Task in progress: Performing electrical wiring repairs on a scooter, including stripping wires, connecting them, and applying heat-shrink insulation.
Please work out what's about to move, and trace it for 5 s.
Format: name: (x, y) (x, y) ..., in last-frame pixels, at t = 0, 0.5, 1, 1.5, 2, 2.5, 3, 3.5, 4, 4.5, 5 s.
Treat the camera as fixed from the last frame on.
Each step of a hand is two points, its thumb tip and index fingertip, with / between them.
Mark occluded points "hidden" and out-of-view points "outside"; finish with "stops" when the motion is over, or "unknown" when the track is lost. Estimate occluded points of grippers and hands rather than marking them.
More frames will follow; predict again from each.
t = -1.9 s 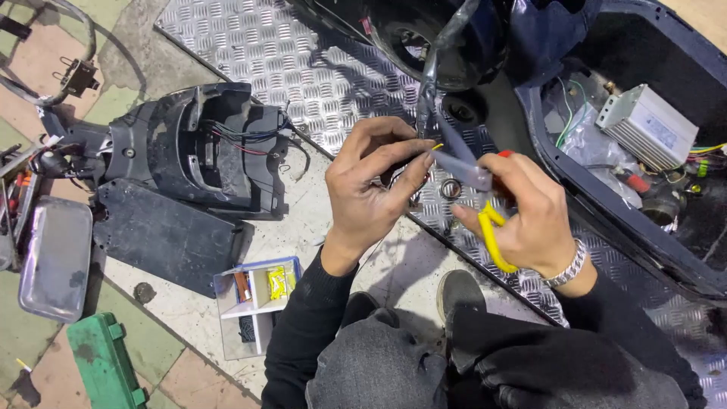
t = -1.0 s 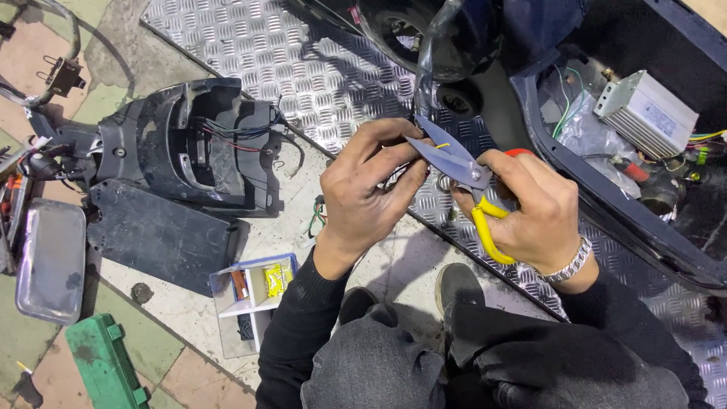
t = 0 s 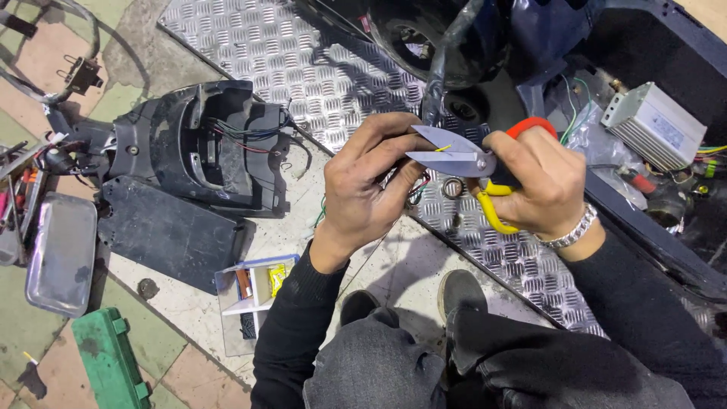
red and yellow handled scissors: (486, 166) (479, 159) (475, 178) (472, 203) (460, 264) (459, 255) (436, 246) (439, 246) (438, 249) (440, 254) (444, 257)
black-wrapped wiring harness: (433, 111) (427, 112) (429, 113) (402, 120) (395, 150) stops
length of yellow wire: hidden hidden hidden hidden (374, 212) (382, 228) (390, 241) (395, 241) (393, 244) (398, 256) (393, 276)
left hand: (423, 163)/(429, 144) (418, 163)/(416, 145) (419, 162)/(418, 152) (389, 149)/(384, 137) (379, 225)/(385, 217) (388, 230)/(389, 222) (395, 237)/(394, 238) (400, 238)/(398, 241) (401, 238)/(402, 239) (399, 250)/(400, 250) (401, 253)/(410, 254)
right hand: (469, 165)/(490, 138) (455, 168)/(482, 132) (459, 201)/(459, 176) (483, 215)/(457, 219) (448, 271)/(461, 265) (448, 270)/(452, 239) (427, 268)/(433, 237) (426, 270)/(433, 238) (429, 262)/(436, 240) (431, 266)/(437, 245) (437, 269)/(437, 245)

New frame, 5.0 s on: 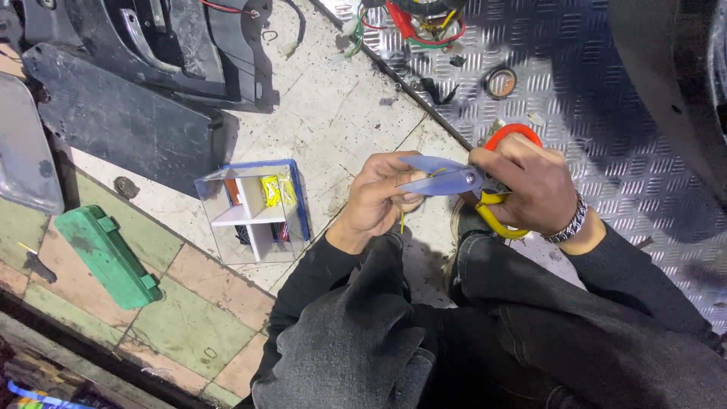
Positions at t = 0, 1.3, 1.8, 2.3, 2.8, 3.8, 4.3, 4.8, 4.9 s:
red and yellow handled scissors: (477, 180) (422, 187) stops
black-wrapped wiring harness: (429, 9) (429, 9) outside outside outside outside outside outside outside
length of yellow wire: (406, 204) (493, 149) (571, 85) (628, 23) (599, 46) (600, 32) hidden hidden hidden
left hand: (419, 174)/(431, 176) (403, 101)/(422, 99) (474, 22)/outside (555, 62)/(582, 34) (580, 45)/outside (571, 48)/(583, 29) (555, 61)/(558, 50) (573, 51)/(581, 40) (585, 81)/(568, 77)
right hand: (464, 188)/(468, 159) (460, 150)/(453, 149) (580, 51)/(561, 40) (624, 29)/outside (588, 61)/(593, 18) (597, 24)/(605, 15) (590, 31)/(595, 32) (597, 49)/(602, 34) (604, 49)/(590, 46)

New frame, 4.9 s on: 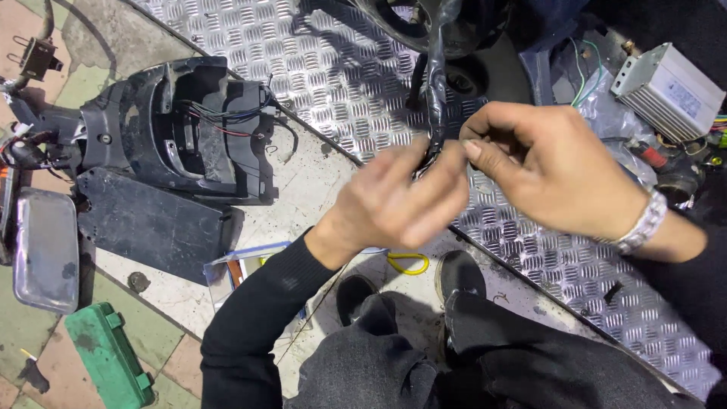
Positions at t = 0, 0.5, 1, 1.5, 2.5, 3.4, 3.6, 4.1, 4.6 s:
black-wrapped wiring harness: (436, 131) (441, 160) (435, 103) (426, 99) (431, 109) (422, 141) (426, 142) (424, 145) (431, 146)
length of yellow wire: hidden (543, 142) (533, 150) (522, 158) hidden (462, 167) (465, 168) (473, 156) (487, 160)
left hand: (461, 169)/(454, 167) (461, 171)/(462, 118) (466, 148)/(466, 131) (455, 150)/(440, 133) (449, 171)/(436, 129) (410, 182)/(412, 138) (402, 172)/(418, 160) (405, 181)/(407, 169) (408, 180)/(410, 151)
right hand: (474, 152)/(467, 151) (495, 161)/(476, 146) (485, 149)/(478, 140) (461, 146)/(456, 140) (454, 156)/(449, 153) (422, 158)/(424, 159) (427, 158)/(426, 160) (425, 166)/(425, 169) (448, 173)/(431, 162)

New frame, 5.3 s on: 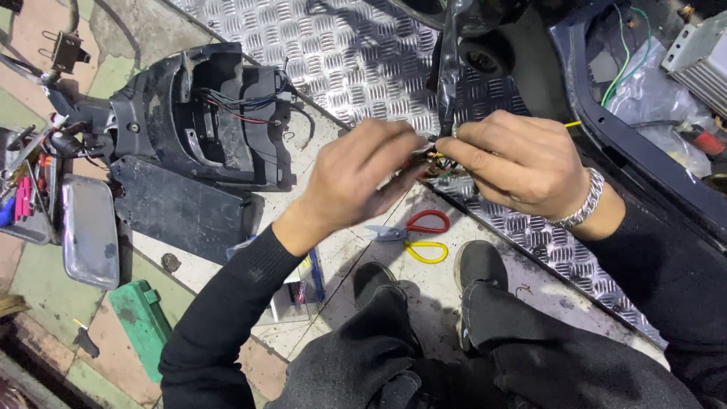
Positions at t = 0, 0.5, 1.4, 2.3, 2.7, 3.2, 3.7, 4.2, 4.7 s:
black-wrapped wiring harness: (445, 127) (448, 130) (451, 133) (458, 143) stops
length of yellow wire: (511, 139) (516, 143) (447, 177) (457, 171) (454, 163) (461, 196) (465, 197) (465, 187) (460, 188)
left hand: (422, 160)/(420, 135) (430, 169)/(432, 170) (435, 156)/(438, 158) (456, 166)/(457, 162) (414, 211)/(409, 192) (255, 326)/(247, 319) (276, 289)/(275, 285) (281, 304)/(281, 306) (386, 252)/(397, 243)
right hand: (466, 162)/(448, 142) (470, 181)/(447, 156) (443, 181)/(445, 176) (448, 191)/(445, 200) (443, 205)/(442, 198) (457, 202)/(460, 193) (462, 201)/(460, 196) (449, 207)/(446, 204) (439, 225)/(439, 214)

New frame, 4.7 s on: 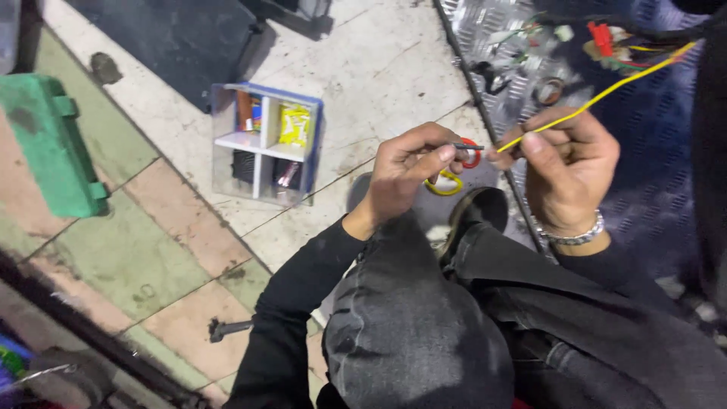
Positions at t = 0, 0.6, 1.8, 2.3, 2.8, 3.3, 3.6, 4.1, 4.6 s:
length of yellow wire: (591, 102) (598, 102) (588, 84) (591, 78) (580, 78) (579, 69) (560, 83) stops
clear four-compartment organizer box: (267, 143) (267, 143) (359, 100) (402, 34) stops
black heat-shrink tube: (466, 147) (489, 150) (499, 135) (501, 125) (517, 121) (547, 89) (603, 55) (626, 47) (621, 53)
left hand: (446, 154)/(461, 148) (476, 158)/(479, 153) (303, 149)/(304, 117) (492, 163)/(482, 112) (522, 124)/(515, 116) (553, 101)/(531, 84) (542, 116)/(524, 106) (541, 115)/(526, 110) (544, 121)/(525, 117)
right hand: (531, 142)/(535, 129) (532, 136)/(541, 124) (532, 119)/(521, 113) (524, 115)/(521, 108) (557, 86)/(528, 88) (550, 92)/(543, 90) (585, 61)/(592, 60) (617, 53)/(615, 45) (629, 44)/(614, 44)

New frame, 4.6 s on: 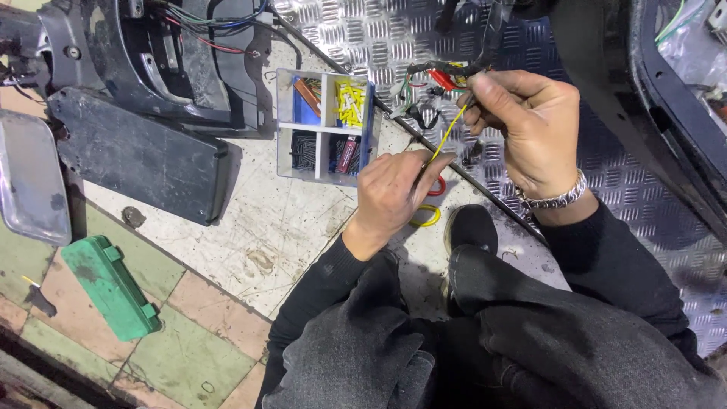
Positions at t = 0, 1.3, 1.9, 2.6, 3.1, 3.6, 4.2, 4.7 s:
length of yellow wire: (449, 128) (375, 113) (390, 114) (394, 116) (395, 119) (395, 118) (395, 120) (401, 123)
black heat-shrink tube: (473, 95) (426, 74) stops
red lighter: (346, 155) hidden (441, 133) (439, 103) (433, 110) (453, 87) (456, 92) (464, 83)
left hand: (448, 158)/(428, 161) (350, 135)/(348, 136) (362, 146)/(357, 143) (374, 163)/(367, 157) (374, 162)/(370, 164) (371, 168)/(369, 166) (371, 167)/(367, 167) (379, 177)/(374, 172)
right hand: (480, 84)/(472, 85) (332, 166)/(334, 154) (445, 147)/(440, 93) (441, 57)/(419, 108) (445, 65)/(412, 112) (456, 69)/(457, 69) (453, 73)/(457, 68) (465, 60)/(471, 54)

